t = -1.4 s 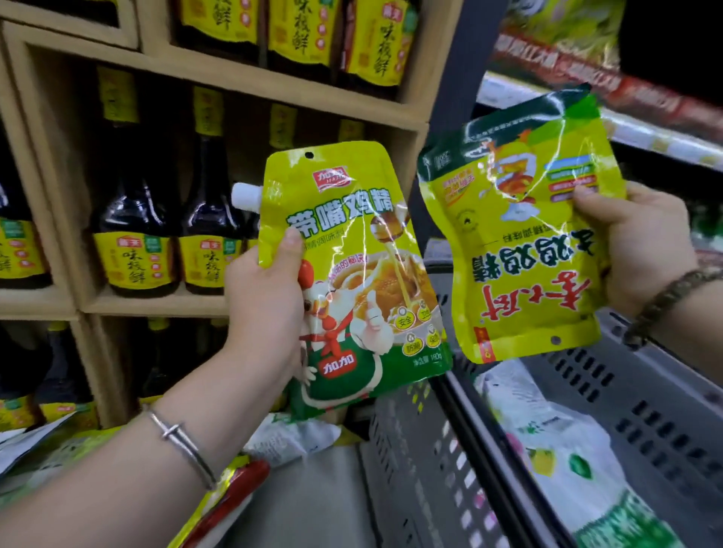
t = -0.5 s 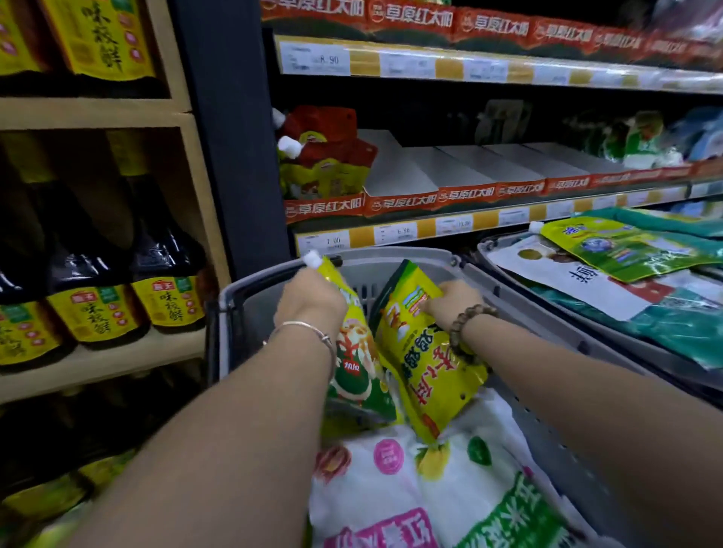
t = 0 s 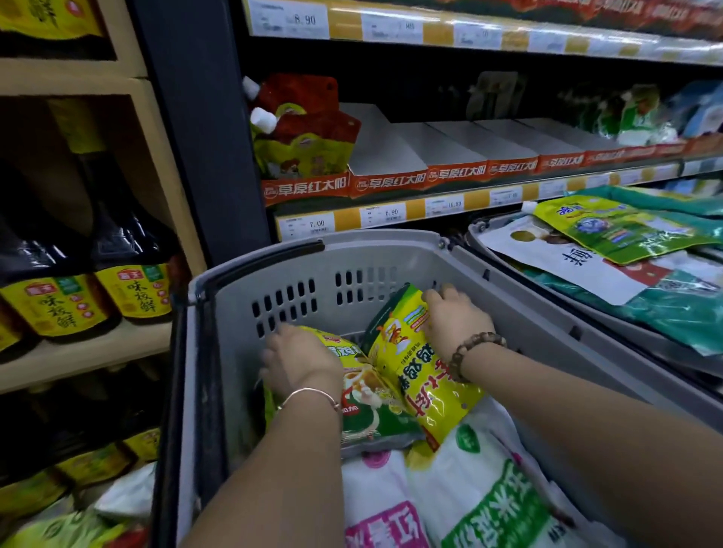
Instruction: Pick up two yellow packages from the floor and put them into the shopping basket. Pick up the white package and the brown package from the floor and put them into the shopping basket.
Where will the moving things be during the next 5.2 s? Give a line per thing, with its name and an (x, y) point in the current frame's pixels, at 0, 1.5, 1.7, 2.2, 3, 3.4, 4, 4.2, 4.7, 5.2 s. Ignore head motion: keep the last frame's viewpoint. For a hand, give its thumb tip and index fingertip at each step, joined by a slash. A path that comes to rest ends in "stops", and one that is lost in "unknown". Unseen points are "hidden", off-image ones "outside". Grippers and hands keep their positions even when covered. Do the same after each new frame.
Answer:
yellow and green spouted seasoning pouch: (352, 390) (310, 439) stops
yellow chicken essence bag with dark green edge: (420, 362) (388, 426) stops
white corn starch pouch: (130, 494) (130, 494) (130, 494) (130, 494) (130, 494) (137, 499) (19, 537) outside outside outside
left hand: (308, 347)/(287, 329) (279, 282)/(273, 277) (167, 294)/(164, 259) outside outside outside outside outside outside outside
right hand: (433, 316)/(428, 295) (324, 296)/(324, 251) (221, 289)/(220, 238) (7, 438)/outside (148, 504)/(162, 455) (148, 502)/(157, 465) (26, 507)/(29, 501) outside outside outside

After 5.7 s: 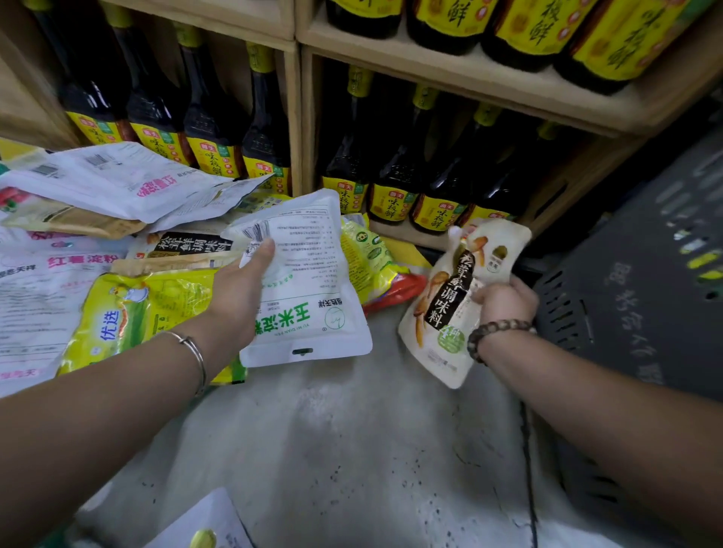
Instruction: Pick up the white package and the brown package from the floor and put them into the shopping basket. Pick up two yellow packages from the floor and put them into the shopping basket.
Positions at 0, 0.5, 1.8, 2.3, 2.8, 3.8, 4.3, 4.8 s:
white corn starch pouch: (300, 280) (335, 180) hidden hidden (641, 286) (638, 271) stops
beige mushroom seasoning pouch: (458, 299) (491, 136) outside outside (722, 285) outside stops
yellow bag with red edge: (375, 266) (375, 266) (375, 266) (375, 266) (375, 266) (375, 266) (375, 266) (359, 279)
left hand: (275, 233)/(282, 246) (294, 131)/(288, 176) unknown
right hand: (476, 295)/(476, 272) (559, 70)/(547, 62) outside outside outside outside (482, 156)/(473, 111) (378, 274)/(399, 245)

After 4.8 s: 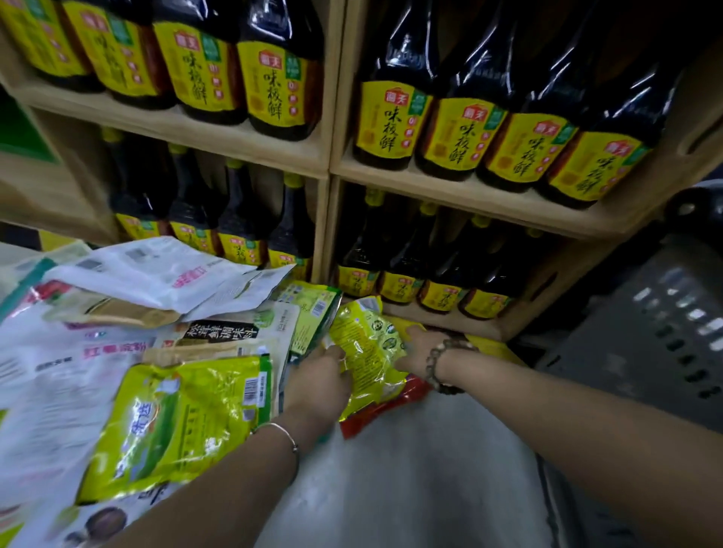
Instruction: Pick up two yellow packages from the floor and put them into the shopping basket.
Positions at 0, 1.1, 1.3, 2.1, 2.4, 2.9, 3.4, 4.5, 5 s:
yellow bag with red edge: (373, 362) (430, 411) (349, 386) (82, 518) (104, 523) outside hidden outside outside
yellow bag with blue lettering and green edge: (179, 424) (179, 424) (179, 424) (216, 426) (238, 408) (382, 406) outside outside outside
left hand: (344, 365)/(343, 348) (308, 392)/(313, 401) (290, 391)/(309, 383) (31, 487)/(46, 480) (79, 485)/(71, 484) (93, 519)/(76, 499) unknown
right hand: (393, 358)/(409, 329) (436, 380)/(427, 373) (371, 369)/(359, 361) (163, 427)/(182, 376) (228, 389)/(248, 379) (383, 341)/(431, 352) outside outside outside

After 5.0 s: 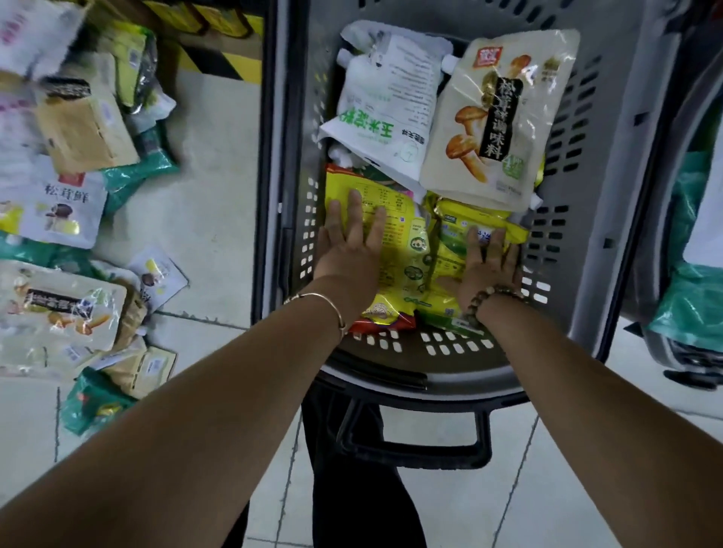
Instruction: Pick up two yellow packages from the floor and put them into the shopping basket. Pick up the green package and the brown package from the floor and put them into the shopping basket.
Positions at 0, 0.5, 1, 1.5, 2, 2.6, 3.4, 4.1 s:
yellow bag with red edge: (378, 251) (347, 278) stops
yellow bag with blue lettering and green edge: (469, 266) (404, 324) hidden hidden hidden hidden hidden hidden
teal corn starch bag: (96, 401) (96, 401) (96, 401) (96, 401) (96, 402) (112, 404) (79, 368) (37, 381)
beige mushroom seasoning pouch: (59, 305) (59, 305) (59, 305) (59, 305) (59, 305) (59, 305) (59, 305) (34, 310)
left hand: (374, 271)/(374, 195) (215, 262)/(199, 214) (41, 444)/(33, 419) (48, 483)/(47, 466) (76, 421)/(82, 428) (93, 428)/(94, 415) (64, 381)/(71, 372) (21, 393)/(35, 381)
right hand: (441, 258)/(481, 218) (334, 201)/(363, 127) (55, 381)/(41, 339) (25, 418)/(36, 394) (88, 404)/(97, 394) (87, 408)/(95, 397) (60, 314)/(75, 275) (51, 309)/(57, 292)

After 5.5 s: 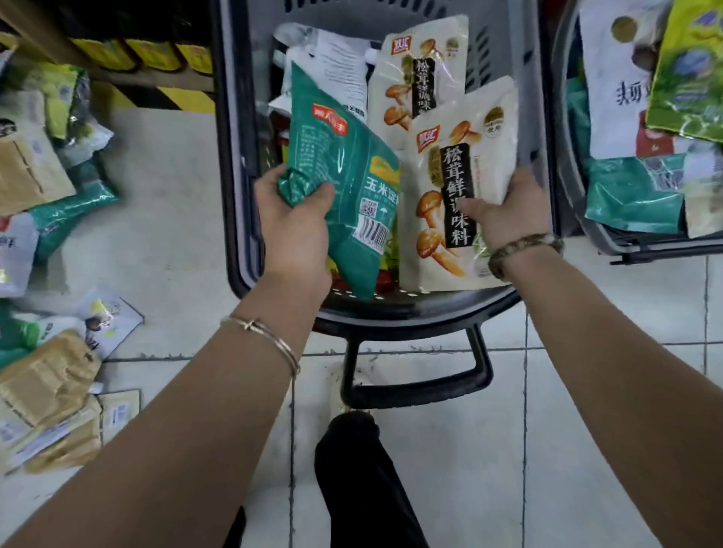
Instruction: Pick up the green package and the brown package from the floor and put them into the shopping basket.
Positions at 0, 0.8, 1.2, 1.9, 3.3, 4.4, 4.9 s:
teal corn starch bag: (345, 181) (352, 203) (356, 206) stops
beige mushroom seasoning pouch: (458, 190) (442, 209) (441, 210) (442, 227) stops
teal corn starch bag: (11, 337) (11, 337) (11, 337) (11, 337) (11, 337) outside outside
golden brown spouted pouch: (43, 386) (43, 386) (43, 386) (43, 386) (33, 397) (79, 331) (53, 348)
left hand: (330, 191)/(302, 171) (383, 249)/(352, 180) (365, 239)/(349, 179) outside outside/(0, 439) outside outside
right hand: (459, 195)/(486, 180) (410, 262)/(413, 202) (417, 234)/(423, 186) (80, 331)/(63, 284) (56, 400)/(43, 349) (67, 350)/(113, 321) (43, 350)/(93, 329)

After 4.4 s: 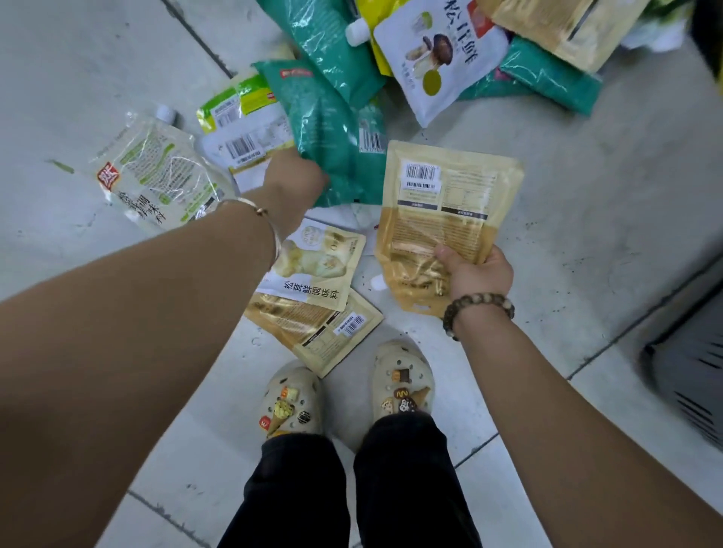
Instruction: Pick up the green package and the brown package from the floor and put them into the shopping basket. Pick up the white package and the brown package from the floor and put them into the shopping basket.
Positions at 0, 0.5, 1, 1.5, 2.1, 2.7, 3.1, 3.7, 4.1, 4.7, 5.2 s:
teal corn starch bag: (330, 133) (344, 227) outside hidden outside outside outside outside outside outside hidden
golden brown spouted pouch: (443, 224) (536, 280) outside outside outside outside outside outside outside hidden hidden
left hand: (319, 174)/(320, 170) (325, 271)/(348, 248) outside unknown
right hand: (428, 238)/(465, 240) (559, 287)/(581, 295) outside outside outside outside outside outside outside outside (434, 325)/(465, 212)

